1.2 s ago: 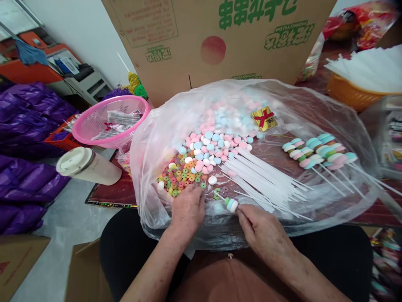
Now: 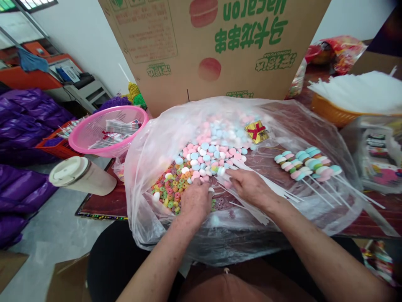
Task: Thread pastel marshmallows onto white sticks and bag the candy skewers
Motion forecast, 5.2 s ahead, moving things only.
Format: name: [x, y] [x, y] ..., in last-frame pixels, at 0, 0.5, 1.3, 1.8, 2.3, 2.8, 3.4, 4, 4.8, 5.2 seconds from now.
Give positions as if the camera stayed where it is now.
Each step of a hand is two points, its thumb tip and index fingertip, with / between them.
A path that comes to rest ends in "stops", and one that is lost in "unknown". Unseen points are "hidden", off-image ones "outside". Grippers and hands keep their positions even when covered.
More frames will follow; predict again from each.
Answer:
marshmallow skewer with blue and white base: [221, 174] [218, 180] [223, 203] [223, 211] [222, 211] [218, 207] [222, 216] [218, 220] [215, 218] [217, 212]
left hand: [208, 192]/[210, 187] [215, 187]/[215, 180] [216, 199]/[211, 191] [208, 199]/[205, 190] [206, 205]/[209, 195] [210, 209]/[211, 193] [218, 196]/[224, 204] [188, 205]/[191, 200] [204, 208]/[199, 203] [208, 212]/[209, 207]
right hand: [232, 183]/[227, 186] [224, 189]/[226, 195] [237, 216]/[231, 224] [242, 227]/[235, 231] [240, 227]/[236, 234] [227, 219]/[226, 230] [228, 226]/[222, 228] [229, 231]/[230, 243] [229, 232]/[226, 239] [228, 225]/[224, 230]

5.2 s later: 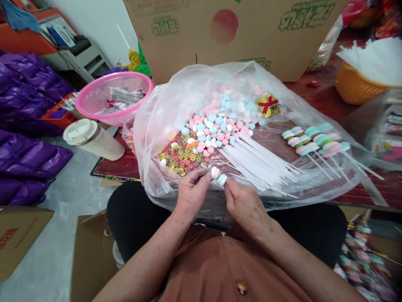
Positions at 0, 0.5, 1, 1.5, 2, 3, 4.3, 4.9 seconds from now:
marshmallow skewer with blue and white base: [219, 177] [226, 174] [217, 173] [213, 132] [215, 132] [243, 139] [214, 169] [215, 163]
left hand: [210, 175]/[211, 172] [201, 170]/[203, 168] [211, 172]/[209, 168] [200, 153]/[202, 149] [208, 149]/[206, 147] [227, 165]/[221, 158] [208, 172]/[211, 163] [205, 151]/[208, 158]
right hand: [228, 188]/[224, 192] [235, 189]/[232, 194] [233, 191]/[228, 193] [217, 147]/[220, 153] [214, 151]/[216, 152] [240, 168]/[240, 180] [233, 190]/[230, 198] [223, 188]/[217, 193]

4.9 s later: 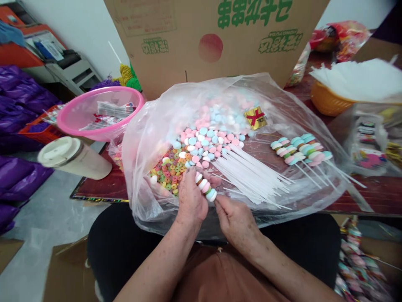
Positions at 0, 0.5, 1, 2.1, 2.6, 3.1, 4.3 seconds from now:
marshmallow skewer with blue and white base: [205, 187] [235, 161] [314, 137] [310, 136] stops
marshmallow skewer with pink base: hidden hidden hidden hidden [200, 178] [201, 185] [225, 194]
right hand: [215, 205]/[210, 211] [246, 180]/[240, 179] [308, 156]/[310, 163] [206, 168]/[206, 170] [199, 182]/[192, 181] [224, 199]/[210, 187] [231, 201]/[227, 205]

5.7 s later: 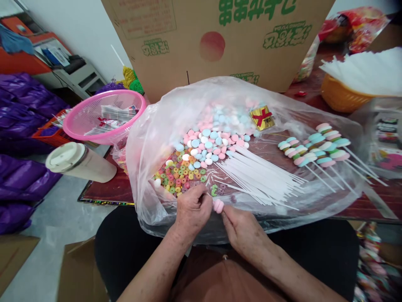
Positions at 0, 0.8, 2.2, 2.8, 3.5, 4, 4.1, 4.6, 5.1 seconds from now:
marshmallow skewer with pink base: [217, 206] [220, 192] [219, 195] [209, 155] [218, 162] [220, 166] [220, 167] [218, 197] [219, 193]
left hand: [204, 195]/[211, 197] [210, 192]/[215, 185] [200, 186]/[202, 177] [203, 165]/[201, 165] [205, 172]/[205, 171] [217, 187]/[215, 176] [215, 186]/[213, 177] [203, 180]/[198, 175] [209, 184]/[200, 176]
right hand: [225, 216]/[219, 221] [229, 198]/[224, 202] [230, 203]/[224, 209] [215, 161]/[210, 163] [216, 178]/[217, 181] [215, 181]/[218, 185] [214, 184]/[216, 186] [231, 205]/[227, 214] [232, 204]/[225, 208]

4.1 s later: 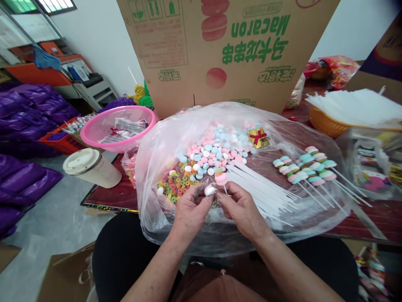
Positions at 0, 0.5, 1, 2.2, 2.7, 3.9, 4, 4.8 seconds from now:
marshmallow skewer with pink base: [220, 178] [218, 205] [219, 203] [209, 196] [211, 204] [226, 206] [223, 205] [221, 203]
left hand: [215, 195]/[214, 186] [205, 189]/[200, 184] [210, 193]/[202, 186] [199, 189]/[198, 184] [206, 184]/[209, 192] [201, 190]/[201, 193] [205, 188]/[203, 190] [205, 191]/[204, 188]
right hand: [215, 192]/[216, 195] [230, 214]/[225, 223] [231, 213]/[224, 218] [219, 210]/[214, 216] [224, 221]/[218, 227] [237, 215]/[234, 226] [235, 217]/[231, 226] [231, 214]/[228, 225]

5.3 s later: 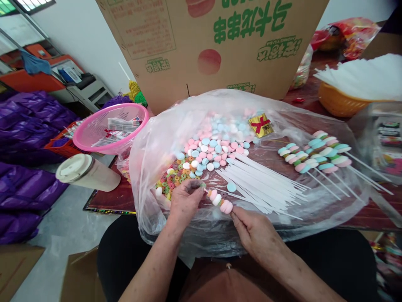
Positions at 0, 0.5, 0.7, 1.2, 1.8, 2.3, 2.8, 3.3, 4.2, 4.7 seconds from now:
marshmallow skewer with pink base: [220, 202] [220, 203] [217, 204] [227, 190] [228, 167] [233, 182] [228, 206] [219, 201] [221, 197] hidden
blue marshmallow: [232, 186] [232, 186] [232, 186] [230, 186] [227, 187] [212, 189] [209, 193] [204, 192] hidden hidden
left hand: [204, 187]/[202, 185] [207, 189]/[204, 188] [207, 180]/[211, 183] [208, 171]/[215, 173] [225, 176]/[222, 175] [220, 193]/[216, 185] [213, 200]/[216, 188] [204, 184]/[205, 184] [221, 177]/[222, 184] [186, 182]/[186, 181]
right hand: [234, 215]/[231, 224] [232, 216]/[233, 230] [228, 219]/[231, 236] [237, 201]/[228, 202] [233, 182]/[234, 186] [238, 199]/[242, 213] [253, 221]/[249, 232] [239, 217]/[235, 228] [229, 210]/[221, 210] unknown

